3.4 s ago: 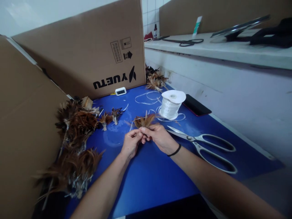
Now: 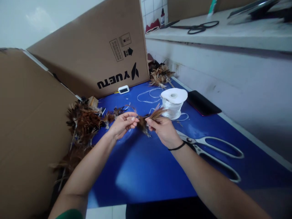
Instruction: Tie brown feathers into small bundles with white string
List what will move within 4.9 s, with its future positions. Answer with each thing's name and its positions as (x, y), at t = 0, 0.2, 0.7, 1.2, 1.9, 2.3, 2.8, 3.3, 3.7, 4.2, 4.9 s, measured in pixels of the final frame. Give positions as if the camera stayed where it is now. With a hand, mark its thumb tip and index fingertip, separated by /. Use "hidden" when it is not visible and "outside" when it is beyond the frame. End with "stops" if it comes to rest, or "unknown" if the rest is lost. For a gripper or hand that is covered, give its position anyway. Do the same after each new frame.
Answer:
small bunch of brown feathers: (155, 116) (153, 119) (149, 126) (144, 130) (147, 135) (144, 132) (144, 127) (144, 126) (144, 126) (144, 127) (138, 126)
left hand: (136, 118)/(135, 116) (137, 129)/(136, 127) (140, 135)/(139, 139) (141, 140)/(140, 145) (143, 146)/(145, 152) (142, 141)/(143, 146) (141, 138)/(144, 143) (142, 139)/(143, 140) (141, 139)/(142, 141) (141, 137)/(144, 142) (138, 135)/(140, 140)
right hand: (147, 120)/(148, 123) (146, 124)/(148, 125) (142, 132)/(144, 132) (140, 140)/(141, 137) (140, 146)/(143, 144) (140, 143)/(140, 139) (139, 135)/(140, 137) (140, 133)/(141, 137) (139, 133)/(141, 139) (138, 135)/(144, 140) (136, 140)/(140, 136)

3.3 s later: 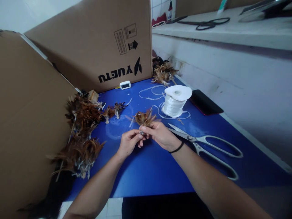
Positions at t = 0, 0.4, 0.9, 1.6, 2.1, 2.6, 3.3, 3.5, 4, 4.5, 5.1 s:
small bunch of brown feathers: (146, 122) (146, 121) (146, 122) (139, 121) (128, 117) (119, 114) (117, 114) (118, 114) (120, 113) (128, 118) (132, 120)
left hand: (143, 134)/(144, 136) (142, 134)/(143, 136) (142, 132)/(144, 137) (139, 130)/(140, 136) (130, 125)/(131, 126) (123, 122)/(124, 122) (121, 121)/(123, 121) (122, 121)/(123, 121) (123, 122)/(125, 121) (130, 126)/(132, 126) (135, 128)/(136, 129)
right hand: (142, 128)/(142, 132) (140, 128)/(142, 134) (139, 129)/(145, 136) (138, 135)/(141, 132) (142, 131)/(141, 129) (149, 123)/(147, 123) (135, 119)/(134, 121) (136, 114)/(135, 117) (136, 113)/(139, 113) (134, 119)/(140, 115) (137, 117)/(143, 115)

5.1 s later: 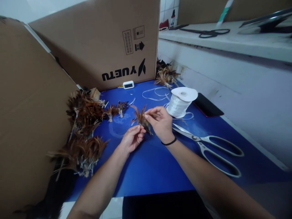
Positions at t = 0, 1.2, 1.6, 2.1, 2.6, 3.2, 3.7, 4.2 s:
small bunch of brown feathers: (140, 118) (139, 117) (138, 116) (140, 116) (144, 118) (144, 118) (136, 114) (130, 112)
left hand: (142, 126)/(142, 128) (141, 126)/(142, 128) (138, 123)/(139, 124) (140, 124)/(141, 125) (141, 126)/(144, 129) (142, 130)/(143, 131) (136, 124)/(137, 125) (133, 121)/(134, 121)
right hand: (146, 115)/(152, 113) (144, 117)/(150, 116) (141, 121)/(143, 118) (140, 123)/(140, 124) (139, 126)/(141, 128) (140, 127)/(143, 129) (158, 109)/(153, 108) (157, 110)/(154, 110)

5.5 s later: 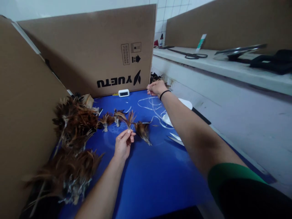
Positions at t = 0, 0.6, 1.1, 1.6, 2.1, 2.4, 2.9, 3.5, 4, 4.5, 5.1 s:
small bunch of brown feathers: (129, 121) (129, 121) (129, 121) (128, 121) (137, 125) (141, 128) (140, 126) (145, 129) (145, 128) (142, 131) (142, 125)
short piece of white string: (153, 102) (152, 104) (147, 96) (152, 127) (150, 136) (150, 135) (147, 134) (146, 141) (157, 145) (152, 143) (145, 146)
left hand: (131, 131)/(133, 130) (131, 131)/(133, 131) (131, 130)/(132, 130) (132, 132)/(132, 131) (139, 136)/(139, 137) (143, 139)/(143, 140) (139, 135)/(139, 136) (142, 140)/(144, 144) (142, 138)/(145, 140) (147, 145)/(150, 147) (137, 136)/(140, 137)
right hand: (147, 88)/(146, 88) (149, 99)/(148, 98) (147, 91)/(145, 93) (152, 115)/(147, 109) (151, 129)/(146, 127) (152, 129)/(148, 129) (151, 130)/(149, 134) (149, 139)/(147, 143) (144, 134)/(143, 136) (147, 136)/(147, 138) (140, 135)/(143, 141)

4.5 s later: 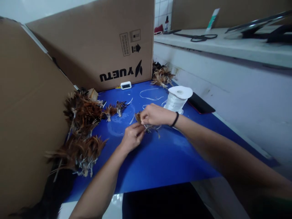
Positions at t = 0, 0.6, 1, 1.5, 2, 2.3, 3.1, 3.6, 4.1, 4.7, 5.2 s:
short piece of white string: (148, 128) (142, 131) (145, 131) (146, 131) (146, 132) (146, 133) (152, 136) (152, 137) (151, 135) (145, 129) (141, 120)
left hand: (145, 130)/(148, 132) (135, 123)/(138, 124) (140, 124)/(141, 125) (141, 123)/(141, 125) (139, 123)/(139, 122) (141, 124)/(140, 124) (143, 125)/(142, 126) (146, 127)/(142, 127) (146, 128)/(140, 127) (150, 132)/(146, 133) (146, 127)/(141, 127)
right hand: (144, 122)/(144, 124) (138, 122)/(141, 127) (140, 119)/(146, 124) (141, 119)/(144, 124) (140, 120)/(144, 124) (140, 122)/(146, 125) (145, 126)/(145, 127) (147, 127)/(145, 129) (149, 125)/(147, 127) (145, 127)/(144, 130) (149, 125)/(145, 126)

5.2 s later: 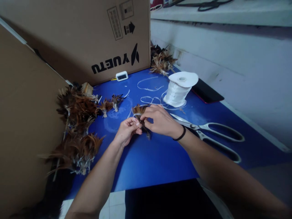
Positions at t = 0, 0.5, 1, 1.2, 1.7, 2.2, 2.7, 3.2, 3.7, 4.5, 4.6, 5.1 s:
left hand: (142, 124)/(138, 123) (143, 124)/(139, 124) (143, 124)/(140, 124) (142, 123)/(139, 124) (140, 123)/(136, 123) (140, 123)/(134, 122) (140, 122)/(133, 121) (142, 123)/(135, 123) (142, 122)/(134, 123) (142, 123)/(134, 122) (142, 123)/(134, 123) (139, 121)/(132, 122)

